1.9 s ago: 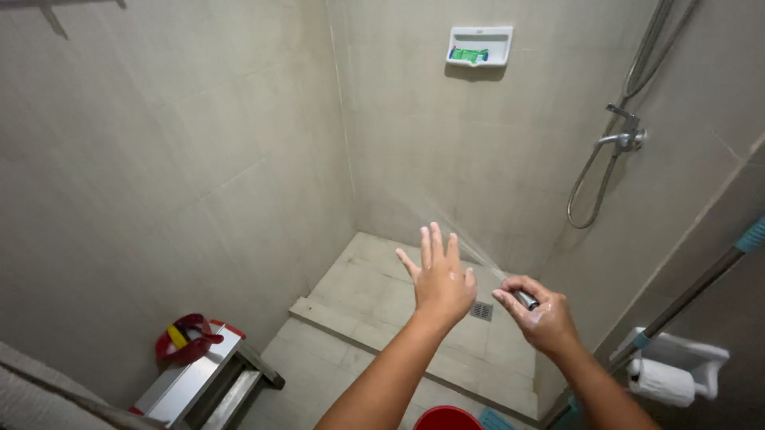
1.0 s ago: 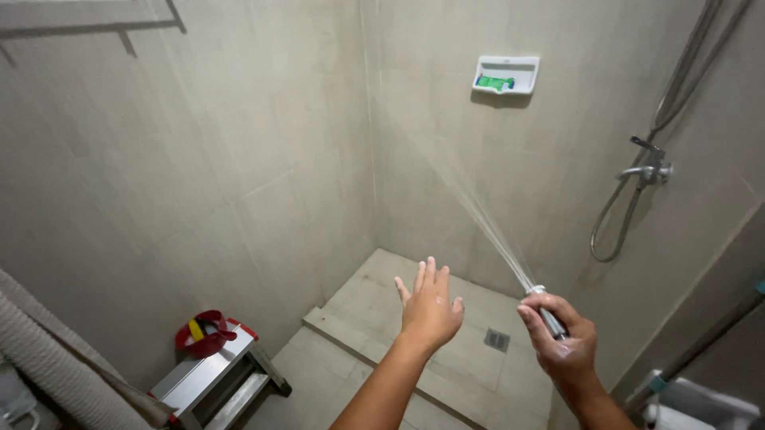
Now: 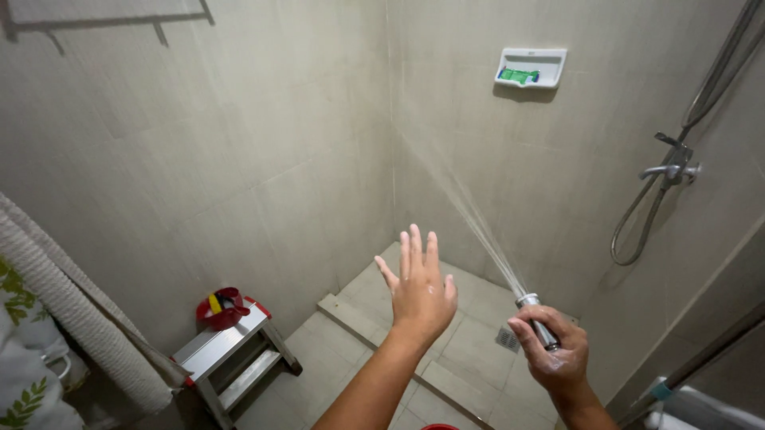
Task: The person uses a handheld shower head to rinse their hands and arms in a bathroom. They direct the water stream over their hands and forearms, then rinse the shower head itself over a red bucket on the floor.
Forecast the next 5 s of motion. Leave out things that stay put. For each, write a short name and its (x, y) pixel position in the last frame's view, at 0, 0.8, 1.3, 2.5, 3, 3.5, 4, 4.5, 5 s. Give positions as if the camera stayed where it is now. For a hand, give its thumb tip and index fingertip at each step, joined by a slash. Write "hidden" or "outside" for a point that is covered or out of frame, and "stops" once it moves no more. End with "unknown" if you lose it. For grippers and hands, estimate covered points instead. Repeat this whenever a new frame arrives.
chrome handheld sprayer: (539, 324) (565, 309) (566, 289) (565, 312) (573, 309) (567, 315) (553, 314) (552, 317) (558, 323)
left hand: (447, 282)/(427, 235) (456, 280)/(430, 228) (476, 299)/(445, 241) (485, 304)/(461, 244) (487, 304)/(470, 242) (488, 306)/(472, 243) (487, 308)/(469, 246) (491, 309)/(469, 247) (493, 315)/(470, 252)
right hand: (514, 323)/(518, 320) (535, 309)/(539, 305) (539, 281)/(545, 284) (537, 309)/(543, 310) (544, 300)/(548, 305) (537, 304)/(542, 311) (521, 309)/(529, 311) (520, 311)/(528, 311) (524, 317)/(530, 318)

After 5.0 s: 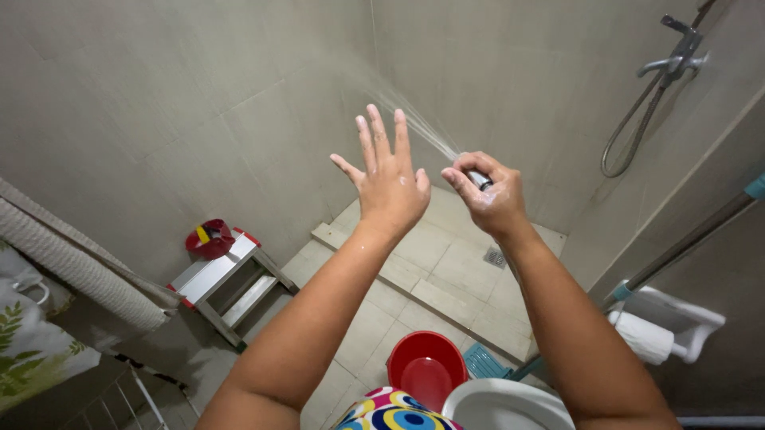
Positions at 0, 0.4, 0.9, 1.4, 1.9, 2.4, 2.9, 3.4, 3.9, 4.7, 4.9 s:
chrome handheld sprayer: (476, 176) (486, 176) (497, 173) (497, 163) (505, 151) (496, 153) (491, 156) (474, 176) (470, 181) (451, 184) (446, 189)
left hand: (422, 177)/(394, 112) (426, 174)/(400, 110) (419, 148)/(389, 80) (404, 122)/(361, 54) (403, 106)/(350, 33) (405, 115)/(357, 42) (408, 131)/(365, 61) (409, 154)/(374, 89) (411, 161)/(376, 100) (431, 197)/(426, 142) (422, 201)/(423, 147)
right hand: (445, 172)/(453, 174) (457, 171)/(464, 174) (470, 167)/(475, 171) (469, 162)/(473, 165) (478, 145)/(482, 150) (469, 147)/(472, 152) (465, 150)/(469, 157) (449, 179)/(452, 182) (448, 180)/(451, 182) (435, 185)/(432, 188) (428, 188)/(426, 192)

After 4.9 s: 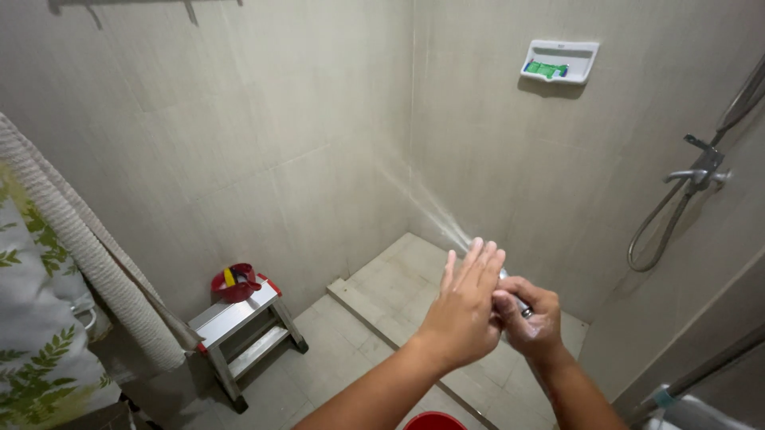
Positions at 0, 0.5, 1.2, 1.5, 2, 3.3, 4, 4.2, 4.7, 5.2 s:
chrome handheld sprayer: (516, 297) (496, 303) (519, 309) (521, 311) (514, 302) (537, 309) (540, 317) (545, 325) (527, 336) (503, 341)
left hand: (492, 310)/(498, 254) (459, 288)/(441, 233) (408, 280)/(377, 229) (380, 267)/(348, 220) (382, 281)/(343, 232) (451, 304)/(411, 248) (428, 316)/(385, 260) (430, 319)/(386, 262) (432, 324)/(386, 266) (423, 335)/(377, 278)
right hand: (498, 295)/(491, 296) (483, 305)/(478, 310) (514, 313)/(503, 316) (520, 313)/(505, 315) (509, 305)/(497, 308) (551, 314)/(527, 326) (560, 321)/(531, 335) (567, 332)/(536, 345) (547, 341)/(521, 355) (508, 340)/(494, 358)

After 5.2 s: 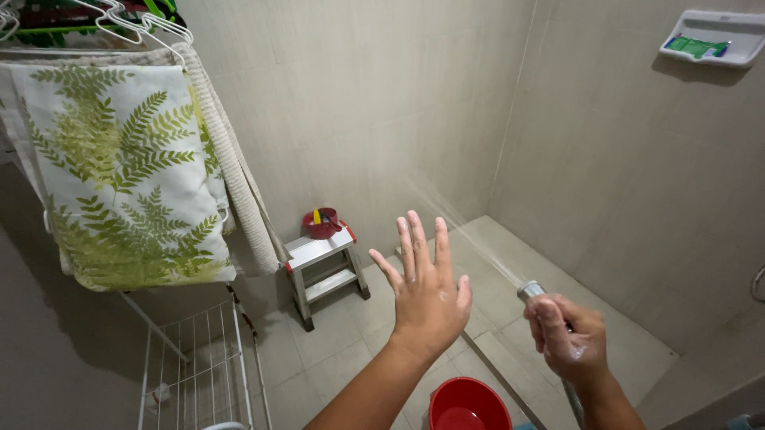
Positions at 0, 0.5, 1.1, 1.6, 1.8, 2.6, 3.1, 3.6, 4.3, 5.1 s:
chrome handheld sprayer: (540, 306) (522, 310) (508, 311) (530, 308) (530, 306) (547, 303) (535, 304) (539, 299) (549, 294) (590, 297)
left hand: (465, 280)/(435, 222) (454, 288)/(424, 229) (453, 288)/(423, 229) (458, 285)/(427, 226) (465, 284)/(433, 225) (480, 287)/(451, 224) (477, 277)/(451, 217) (471, 271)/(442, 213) (481, 271)/(453, 213) (494, 276)/(470, 216)
right hand: (544, 304)/(528, 320) (520, 305)/(510, 321) (503, 306)/(496, 325) (535, 305)/(516, 320) (537, 306)/(517, 321) (544, 295)/(533, 311) (549, 298)/(529, 315) (561, 291)/(535, 304) (567, 287)/(543, 302) (595, 286)/(572, 298)

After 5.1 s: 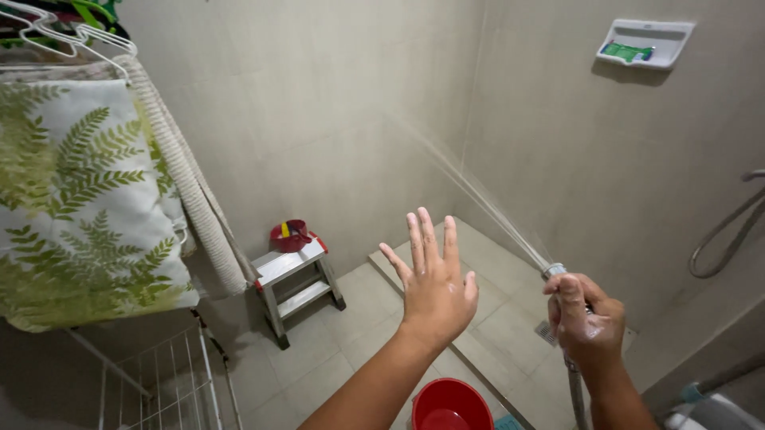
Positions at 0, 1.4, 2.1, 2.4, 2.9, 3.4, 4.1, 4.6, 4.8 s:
chrome handheld sprayer: (564, 288) (549, 299) (560, 295) (559, 294) (559, 294) (563, 291) (566, 301) (574, 308) (576, 311)
left hand: (472, 277)/(444, 219) (479, 286)/(459, 230) (497, 284)/(476, 222) (495, 285)/(476, 222) (501, 288)/(484, 227) (499, 289)/(483, 229) (501, 283)/(486, 224) (503, 300)/(495, 235) (505, 304)/(499, 237)
right hand: (568, 277)/(547, 290) (561, 295)/(535, 301) (568, 294)/(544, 299) (562, 290)/(539, 295) (550, 288)/(536, 295) (549, 285)/(541, 287) (559, 295)/(543, 302) (569, 305)/(550, 310) (571, 308)/(552, 310)

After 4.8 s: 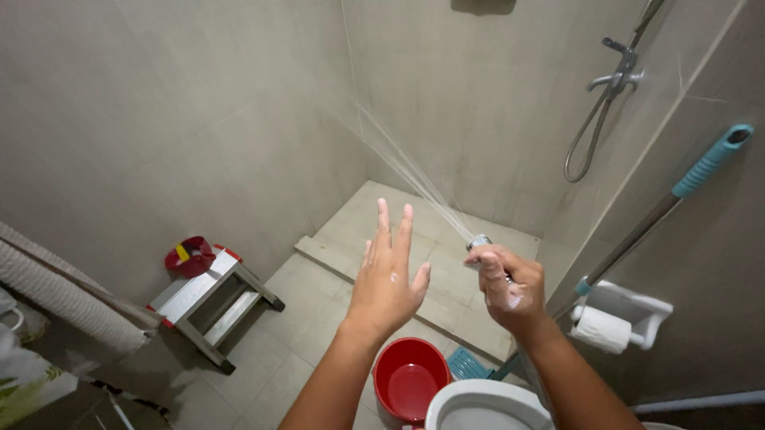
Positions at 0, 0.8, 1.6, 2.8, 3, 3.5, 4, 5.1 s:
chrome handheld sprayer: (490, 257) (500, 258) (499, 258) (503, 268) (512, 265) (512, 265) (493, 270) (484, 273)
left hand: (429, 269)/(406, 207) (426, 269)/(399, 209) (426, 271)/(401, 212) (432, 281)/(409, 224) (433, 281)/(410, 224) (436, 277)/(413, 219) (433, 277)/(410, 221) (429, 279)/(406, 223)
right hand: (485, 256)/(471, 261) (501, 265)/(481, 264) (500, 261)/(481, 264) (495, 263)/(484, 267) (508, 265)/(496, 268) (507, 263)/(494, 266) (485, 268)/(475, 274) (483, 269)/(468, 278)

